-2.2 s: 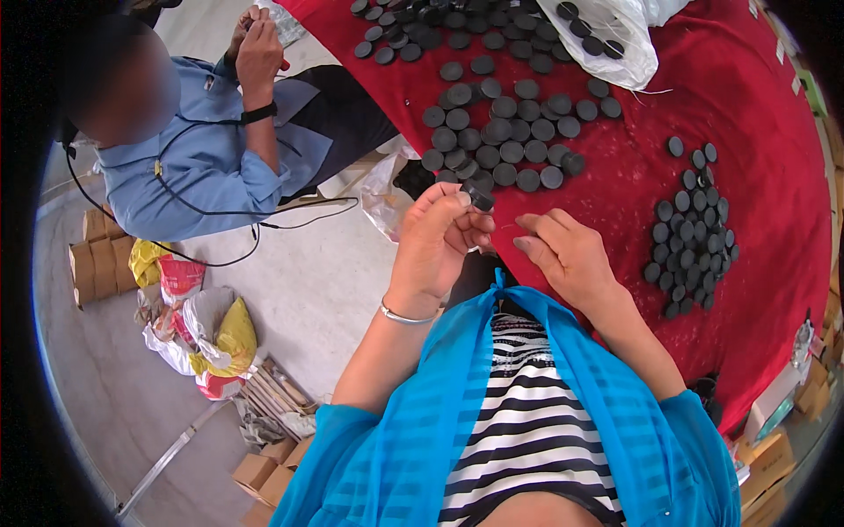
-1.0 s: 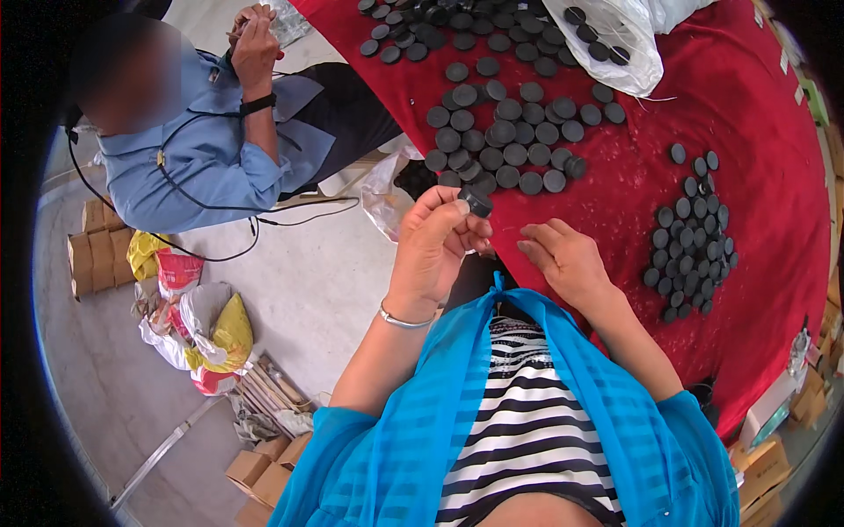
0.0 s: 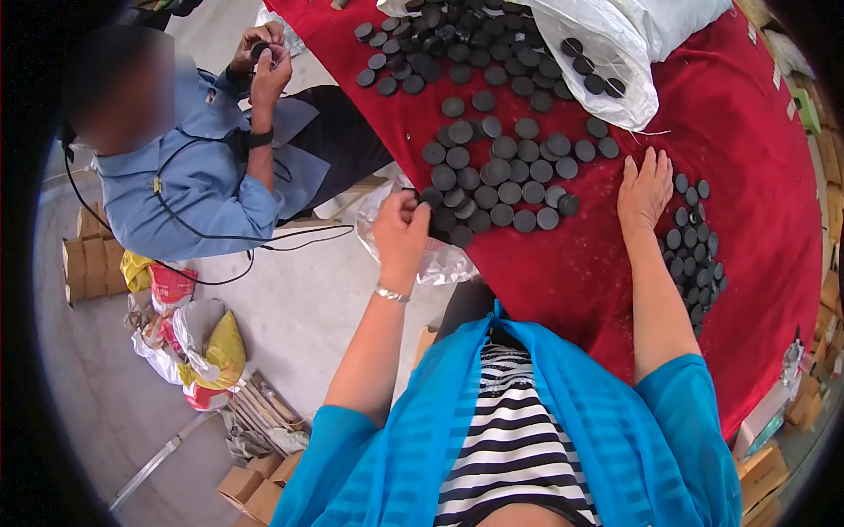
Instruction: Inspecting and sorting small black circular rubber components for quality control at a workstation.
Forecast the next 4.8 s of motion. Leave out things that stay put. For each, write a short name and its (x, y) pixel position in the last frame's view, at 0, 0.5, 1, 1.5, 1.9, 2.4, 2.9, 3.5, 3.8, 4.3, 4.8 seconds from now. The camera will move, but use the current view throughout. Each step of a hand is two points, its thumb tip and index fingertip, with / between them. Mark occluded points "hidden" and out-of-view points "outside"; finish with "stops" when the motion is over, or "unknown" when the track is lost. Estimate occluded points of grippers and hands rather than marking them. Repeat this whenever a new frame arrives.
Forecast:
black rubber disc: (430, 199) (428, 172) (419, 180) hidden hidden hidden hidden hidden hidden hidden hidden
black rubber disc: (498, 170) (498, 170) (498, 170) (498, 170) (498, 170) (498, 170) (498, 170) (498, 170) (498, 170) (498, 169) (489, 150)
left hand: (425, 206)/(413, 196) (437, 183)/(423, 162) (427, 189)/(423, 168) (475, 238)/(470, 200) (455, 236)/(454, 211) (463, 213)/(459, 189) (437, 245)/(437, 232) (456, 196)/(462, 168) (437, 222)/(438, 205) (495, 185)/(494, 152) (495, 158)/(497, 128)

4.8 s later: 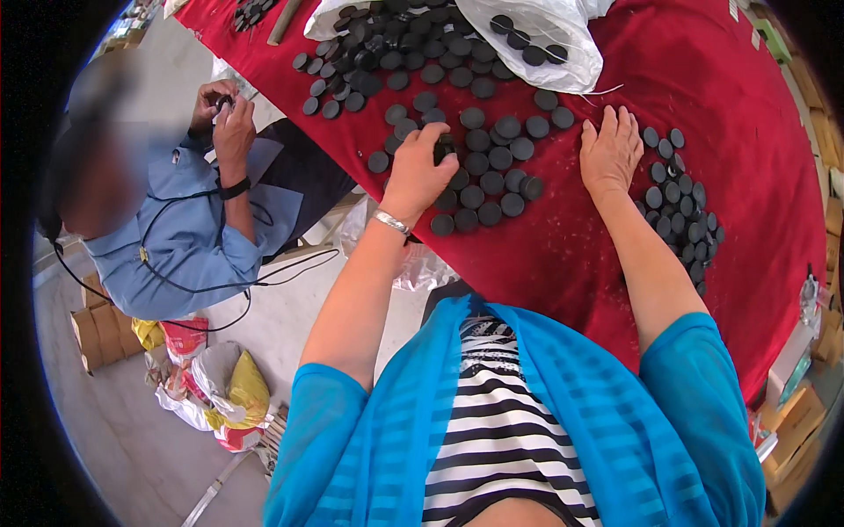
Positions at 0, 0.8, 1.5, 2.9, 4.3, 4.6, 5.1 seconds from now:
black rubber disc: (442, 149) (423, 163) (426, 178) (444, 275) (437, 288) (440, 308) (444, 287)
black rubber disc: hidden (438, 175) (436, 189) (426, 289) (394, 315) (395, 335) (404, 312)
left hand: (450, 155)/(446, 125) (428, 172)/(427, 153) (419, 179)/(427, 172) (410, 260)/(425, 250) (425, 298)/(427, 281) (434, 317)/(425, 300) (436, 297)/(438, 280)

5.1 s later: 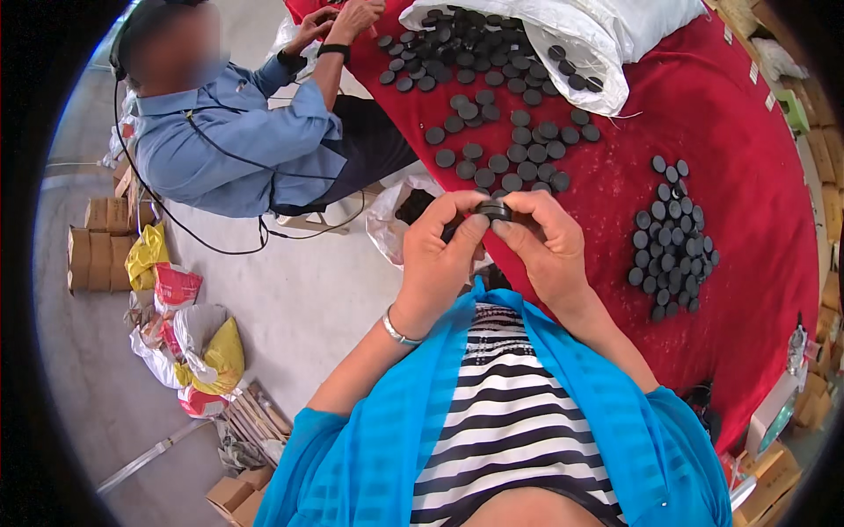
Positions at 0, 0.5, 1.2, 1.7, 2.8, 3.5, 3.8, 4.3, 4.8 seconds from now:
black rubber disc: (451, 229) (460, 255) (449, 238) hidden hidden (438, 232) (443, 237) (452, 244) (460, 251)
left hand: (483, 218)/(487, 208) (471, 216)/(486, 218) (475, 233)/(492, 197) (487, 232)/(487, 210) (480, 232)/(481, 221) (475, 221)/(479, 193) (469, 222)/(482, 200) (469, 219)/(484, 202) (472, 210)/(487, 203)

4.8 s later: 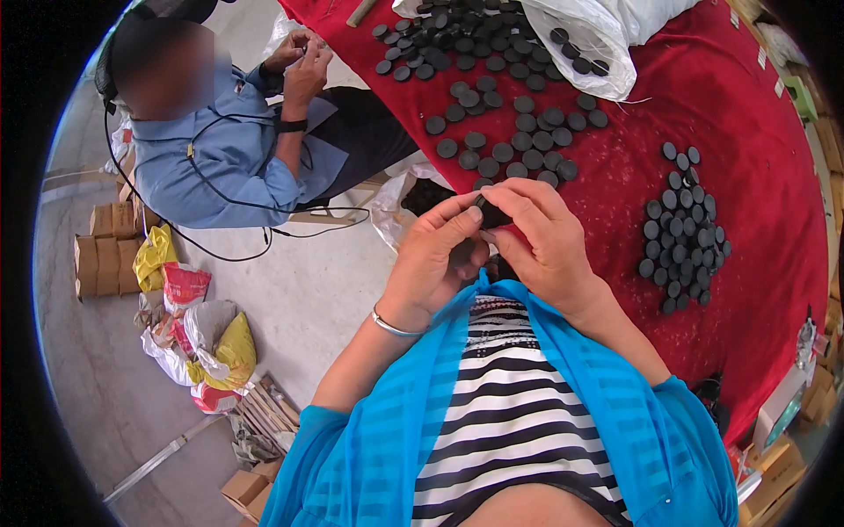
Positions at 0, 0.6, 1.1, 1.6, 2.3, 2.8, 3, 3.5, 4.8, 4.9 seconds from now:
black rubber disc: (492, 211) (495, 211) (493, 213) (473, 196) (447, 203) (435, 206) hidden hidden hidden hidden
black rubber disc: (462, 250) hidden hidden (454, 239) (432, 239) (421, 238) (408, 247) (460, 219) (484, 214) (487, 210)
left hand: (473, 208)/(489, 198) (484, 221)/(484, 198) (491, 227)/(487, 205) (460, 199)/(466, 196) unknown
right hand: (498, 233)/(493, 192) (506, 235)/(501, 191) (506, 237)/(496, 194) (493, 254)/(489, 199) (500, 245)/(501, 224) (508, 237)/(509, 217) (508, 234)/(506, 215) (483, 237)/(476, 204) (498, 228)/(489, 198) (501, 226)/(493, 196)

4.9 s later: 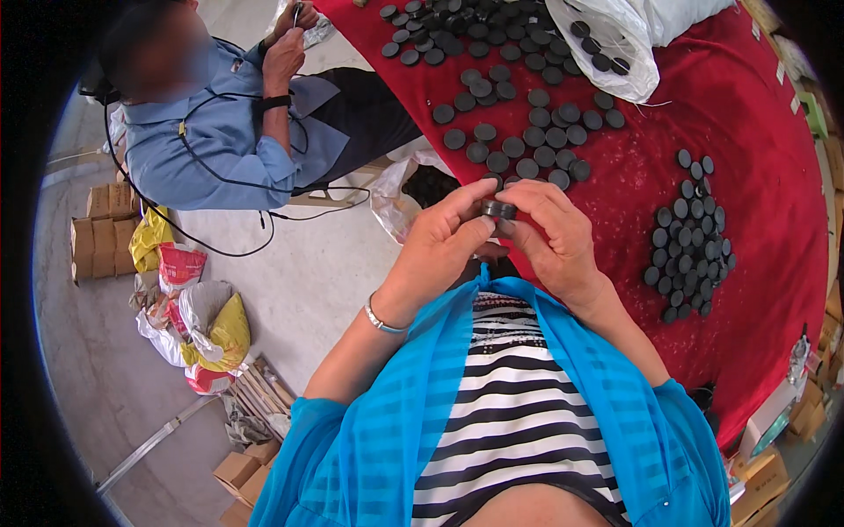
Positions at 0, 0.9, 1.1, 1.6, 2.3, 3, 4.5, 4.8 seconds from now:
black rubber disc: (498, 209) (498, 206) (499, 210) (485, 199) (468, 187) (429, 198) hidden hidden
tan plastic stool: hidden hidden hidden hidden hidden hidden (456, 309) (476, 308)
left hand: (488, 217)/(499, 188) (488, 212)/(488, 195) (485, 212)/(487, 198) (470, 195)/(475, 193) (450, 186)/(455, 183) (425, 203)/(423, 201) (457, 345)/(454, 345) (455, 363)/(460, 360)
right hand: (512, 227)/(506, 196) (513, 226)/(510, 199) (513, 230)/(510, 200) (505, 237)/(498, 192) (501, 235)/(503, 210) (552, 190)/(560, 162) (619, 124)/(633, 103) (632, 126)/(641, 103)

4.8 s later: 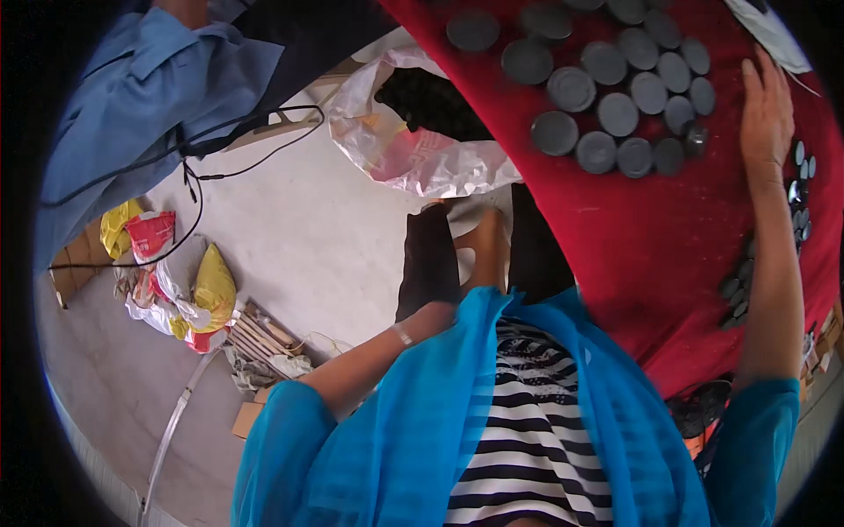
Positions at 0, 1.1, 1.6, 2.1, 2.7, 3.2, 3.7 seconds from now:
tan plastic stool: (485, 257) (504, 260) (484, 262) (479, 245) (472, 225) (469, 226) hidden
left hand: (461, 330)/(467, 323) (516, 256)/(514, 249) (477, 261)/(484, 259) (469, 276)/(474, 275) (453, 270)/(458, 267) (453, 265)/(456, 260) (447, 265)/(448, 258)

